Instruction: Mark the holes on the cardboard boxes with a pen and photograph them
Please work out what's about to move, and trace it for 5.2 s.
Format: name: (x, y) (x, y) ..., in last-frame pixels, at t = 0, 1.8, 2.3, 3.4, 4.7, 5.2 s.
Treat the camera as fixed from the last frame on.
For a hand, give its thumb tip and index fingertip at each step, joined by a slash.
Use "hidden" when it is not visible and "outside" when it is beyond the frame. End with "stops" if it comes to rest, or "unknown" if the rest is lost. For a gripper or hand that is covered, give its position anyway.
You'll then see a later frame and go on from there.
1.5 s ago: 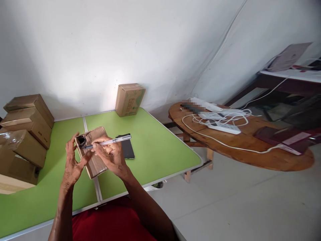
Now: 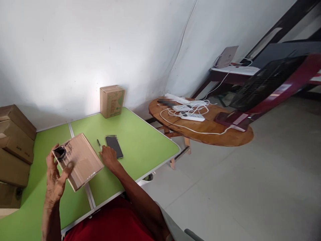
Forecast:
plain brown cardboard box: (79, 161) hidden (70, 170) (81, 166) outside outside
smartphone: (114, 146) (67, 177) (86, 166) (123, 153) stops

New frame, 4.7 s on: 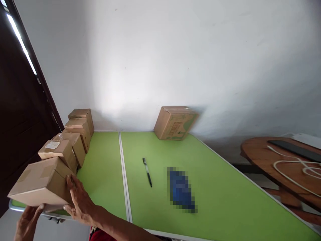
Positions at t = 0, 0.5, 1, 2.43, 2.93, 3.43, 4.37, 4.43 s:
plain brown cardboard box: (43, 184) (61, 180) stops
cardboard box with green print: (175, 123) (175, 123) (175, 123) (155, 122) (124, 145) (128, 159) (122, 163) (123, 163)
right hand: (63, 215)/(64, 176) (90, 198)/(89, 175) (181, 141)/(183, 138) (174, 125)/(162, 128) (144, 149)/(140, 131) (149, 150)/(137, 148) (132, 154)/(129, 137) (131, 155)/(128, 138)

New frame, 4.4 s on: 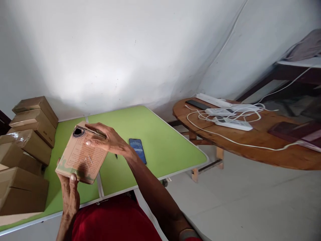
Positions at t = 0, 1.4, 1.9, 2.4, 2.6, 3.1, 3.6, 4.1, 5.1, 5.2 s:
cardboard box with green print: (83, 153) (86, 153) (97, 152) (99, 151) (100, 150) (94, 153) (93, 155) (96, 154) (89, 141) (89, 141)
left hand: (71, 173)/(63, 160) (77, 158)/(62, 140) (89, 153)/(72, 136) (93, 152)/(76, 133) (97, 152)/(77, 131) (86, 153)/(68, 133) unknown
right hand: (85, 144)/(83, 126) (91, 144)/(87, 138) (102, 137)/(93, 136) (108, 136)/(97, 136) (110, 135)/(99, 138) (106, 140)/(97, 146) (78, 141)/(93, 117) (85, 136)/(100, 127) (123, 142)/(124, 142) (119, 146)/(119, 145)

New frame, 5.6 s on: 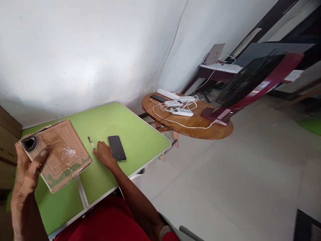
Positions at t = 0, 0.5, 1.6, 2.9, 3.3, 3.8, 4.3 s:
cardboard box with green print: (58, 155) (58, 155) (59, 157) hidden (66, 161) (69, 159) (62, 157)
black and clear pen: (93, 145) (92, 142) hidden (48, 145) (50, 147) (75, 127) (97, 133)
right hand: (94, 151)/(97, 147) (95, 147)/(94, 147) (98, 138)/(85, 144) (57, 143)/(53, 151) (49, 147)/(49, 153) (66, 127)/(65, 130) (97, 136)/(98, 136)

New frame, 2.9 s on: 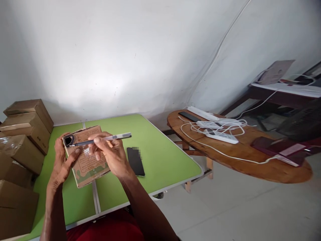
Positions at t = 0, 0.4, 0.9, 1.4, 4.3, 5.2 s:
cardboard box with green print: hidden (91, 158) (93, 157) (88, 154) (78, 166) (88, 156)
black and clear pen: (103, 139) (99, 141) (113, 130) (118, 139) (119, 157) (119, 157)
smartphone: (135, 161) (135, 161) (135, 161) (135, 161) (100, 159) (137, 163)
right hand: (94, 140)/(87, 146) (89, 142)/(85, 147) (101, 128)/(98, 130) (118, 142)/(118, 142) (104, 187)/(91, 153) (139, 161)/(142, 164)

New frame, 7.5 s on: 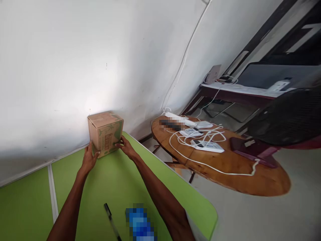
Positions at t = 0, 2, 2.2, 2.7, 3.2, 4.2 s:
cardboard box with green print: (106, 133) (122, 182) stops
right hand: (115, 146)/(115, 136) outside outside outside outside outside

